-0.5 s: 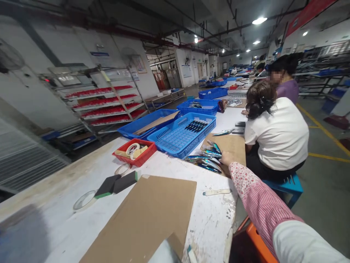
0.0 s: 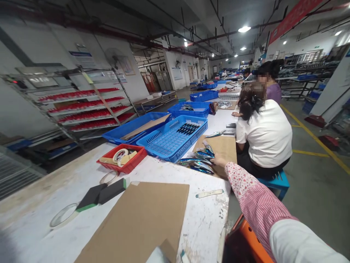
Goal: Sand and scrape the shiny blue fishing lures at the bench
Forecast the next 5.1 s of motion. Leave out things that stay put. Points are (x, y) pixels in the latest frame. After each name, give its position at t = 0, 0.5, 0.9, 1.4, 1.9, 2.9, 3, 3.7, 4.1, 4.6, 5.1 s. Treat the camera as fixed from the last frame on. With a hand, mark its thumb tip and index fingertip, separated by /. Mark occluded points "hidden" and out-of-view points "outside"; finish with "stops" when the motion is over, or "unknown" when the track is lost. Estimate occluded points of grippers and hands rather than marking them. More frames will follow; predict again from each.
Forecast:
shiny blue fishing lure: hidden (202, 163) outside outside hidden outside outside hidden hidden outside outside
shiny blue fishing lure: hidden (198, 167) outside hidden hidden hidden hidden hidden hidden hidden hidden
shiny blue and silver fishing lure: hidden (204, 156) outside outside hidden hidden hidden hidden hidden hidden hidden
scraper with flat cream handle: (185, 258) (185, 258) (185, 258) (185, 258) (185, 258) (213, 253) (210, 260) outside outside outside outside
right hand: (209, 156)/(211, 157) (204, 173)/(210, 170) outside (166, 248)/(167, 233) (183, 254)/(179, 238) (202, 257)/(197, 258) outside outside outside outside outside

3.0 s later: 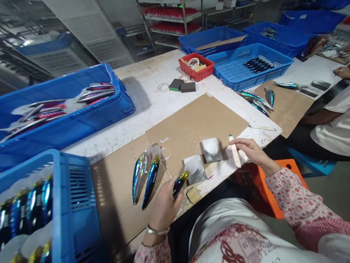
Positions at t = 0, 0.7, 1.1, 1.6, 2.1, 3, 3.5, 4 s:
shiny blue fishing lure: (180, 184) (179, 185) (182, 188) (187, 185) (189, 179) (189, 176) stops
scraper with flat cream handle: (235, 152) (228, 156) (221, 161) (215, 159) (210, 147) (198, 148) stops
left hand: (181, 189)/(181, 179) (182, 188)/(179, 177) (190, 192)/(184, 176) (194, 191)/(192, 172) (191, 182)/(189, 171) unknown
right hand: (234, 146)/(228, 146) (217, 153)/(211, 153) (204, 165)/(204, 160) (200, 167)/(200, 167) (200, 156)/(201, 160) (194, 163)/(199, 164) stops

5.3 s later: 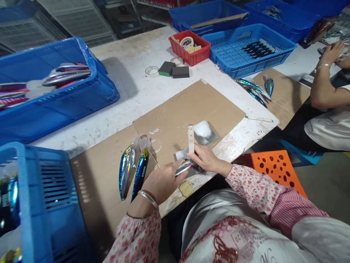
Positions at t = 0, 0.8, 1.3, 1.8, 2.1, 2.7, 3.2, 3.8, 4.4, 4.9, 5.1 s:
shiny blue fishing lure: (182, 168) (182, 168) (183, 169) (183, 168) (183, 168) (178, 165) (178, 165) (168, 189) (162, 185) (149, 181) (143, 188)
shiny blue fishing lure: (141, 174) (141, 174) (141, 174) (141, 174) (141, 174) (141, 174) (141, 174) (141, 174) (141, 174) (141, 174) (135, 166)
scraper with flat cream handle: (191, 141) (189, 140) (193, 139) (189, 141) (189, 142) (209, 149) (213, 163) (226, 148) (224, 149) (223, 150) (222, 152)
left hand: (185, 171)/(185, 163) (184, 171)/(185, 164) (186, 171)/(185, 164) (185, 171)/(185, 165) (185, 170)/(184, 164) (178, 164)/(181, 162) (177, 163)/(182, 161) (177, 186)/(180, 174) (171, 174)/(173, 171) (150, 169)/(141, 164) (145, 162)/(140, 156)
right hand: (187, 154)/(190, 155) (186, 154)/(190, 155) (188, 152)/(192, 154) (186, 154)/(191, 155) (185, 155)/(190, 155) (193, 155)/(195, 157) (196, 157)/(197, 156) (209, 148)/(210, 149) (209, 150)/(209, 152) (206, 152)/(208, 154) (206, 153)/(207, 155)

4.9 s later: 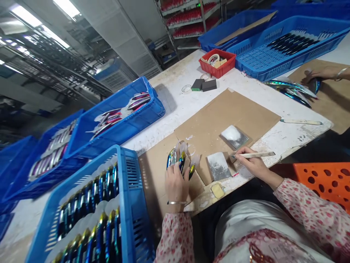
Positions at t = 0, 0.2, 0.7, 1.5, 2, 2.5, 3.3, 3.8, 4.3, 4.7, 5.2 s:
shiny blue fishing lure: (181, 164) (180, 161) (203, 170) (217, 173) (220, 171) (219, 169) (217, 167) stops
scraper with flat cream handle: (255, 155) (254, 156) (251, 155) (253, 156) (240, 175) (236, 161) (234, 157) (234, 157) (235, 157) (236, 156) (236, 176)
left hand: (188, 167)/(181, 162) (183, 161)/(179, 156) (201, 178)/(201, 167) (211, 180)/(209, 169) (214, 177)/(210, 169) (214, 174)/(209, 173) stops
right hand: (236, 155)/(238, 158) (236, 157)/(237, 159) (234, 155)/(236, 158) (235, 157)/(236, 159) (224, 170)/(226, 170) (221, 164)/(223, 166) (220, 162)/(222, 163) (219, 163)/(222, 164) (219, 162)/(222, 164) (221, 161)/(224, 163) (221, 169)/(222, 170)

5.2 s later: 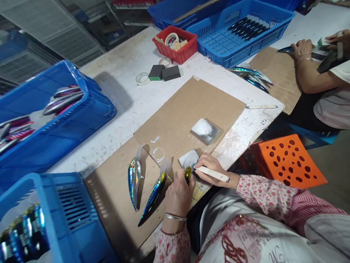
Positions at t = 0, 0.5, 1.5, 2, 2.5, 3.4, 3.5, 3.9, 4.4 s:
shiny blue fishing lure: (187, 176) (187, 175) (186, 176) (166, 181) (168, 162) (174, 148) stops
scraper with flat cream handle: (212, 174) (211, 180) (214, 168) (213, 160) (219, 159) (211, 168) (211, 168) stops
left hand: (190, 175)/(185, 176) (190, 175)/(185, 175) (190, 176)/(184, 174) (186, 176)/(188, 168) (176, 157)/(168, 153) (179, 143)/(176, 145) stops
right hand: (196, 171)/(197, 171) (195, 172)/(198, 175) (199, 171)/(202, 173) (197, 159)/(198, 160) (202, 156)/(202, 158) (196, 166)/(198, 166) stops

